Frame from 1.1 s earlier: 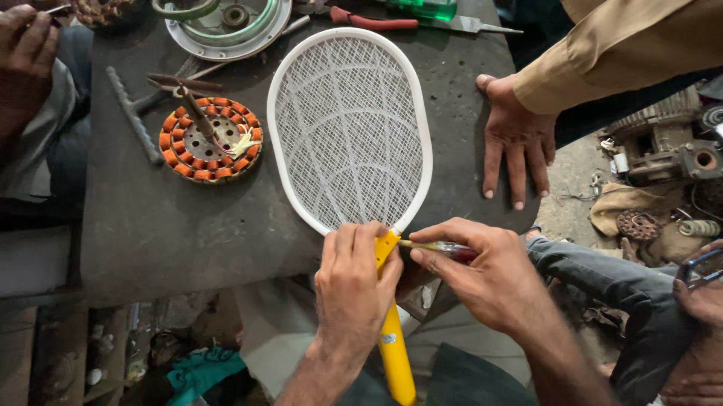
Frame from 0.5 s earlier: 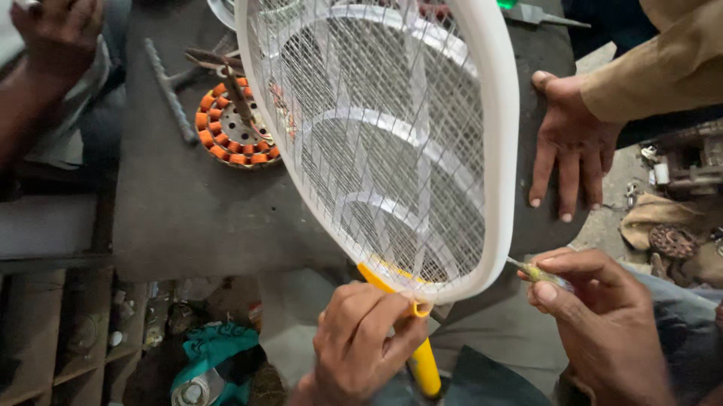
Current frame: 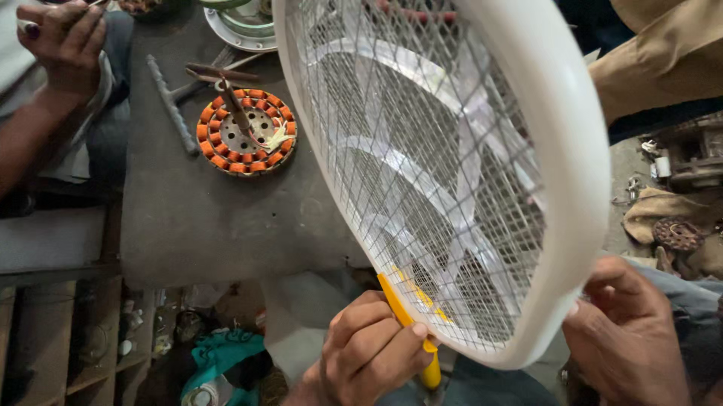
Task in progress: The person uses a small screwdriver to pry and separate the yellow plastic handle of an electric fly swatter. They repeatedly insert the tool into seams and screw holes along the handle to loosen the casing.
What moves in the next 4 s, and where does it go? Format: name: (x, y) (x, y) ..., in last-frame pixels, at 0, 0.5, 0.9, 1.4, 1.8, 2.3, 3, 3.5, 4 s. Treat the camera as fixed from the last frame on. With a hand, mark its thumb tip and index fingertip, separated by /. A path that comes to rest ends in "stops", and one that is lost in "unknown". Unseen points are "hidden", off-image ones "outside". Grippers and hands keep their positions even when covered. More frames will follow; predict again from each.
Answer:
electric fly swatter with white mesh head and yellow handle: (435, 203) (450, 164) (453, 162) (452, 159) (438, 151) (429, 151) (435, 147) (423, 149) (426, 149)
small yellow and red screwdriver: (563, 284) (625, 304) (453, 223) (439, 211) (421, 222) (415, 236) (432, 212) (411, 229) (429, 213)
left hand: (441, 345)/(425, 329) (461, 289)/(458, 272) (464, 274)/(462, 243) (461, 273)/(457, 246) (450, 281)/(444, 253) (445, 284)/(435, 257) (452, 283)/(442, 260) (446, 274)/(435, 249) (449, 275)/(438, 254)
right hand: (564, 302)/(571, 285) (624, 330)/(646, 301) (461, 233)/(449, 213) (446, 217)/(440, 207) (443, 223)/(428, 220) (442, 241)/(411, 223) (482, 217)/(430, 197) (462, 233)/(413, 209) (458, 212)/(419, 194)

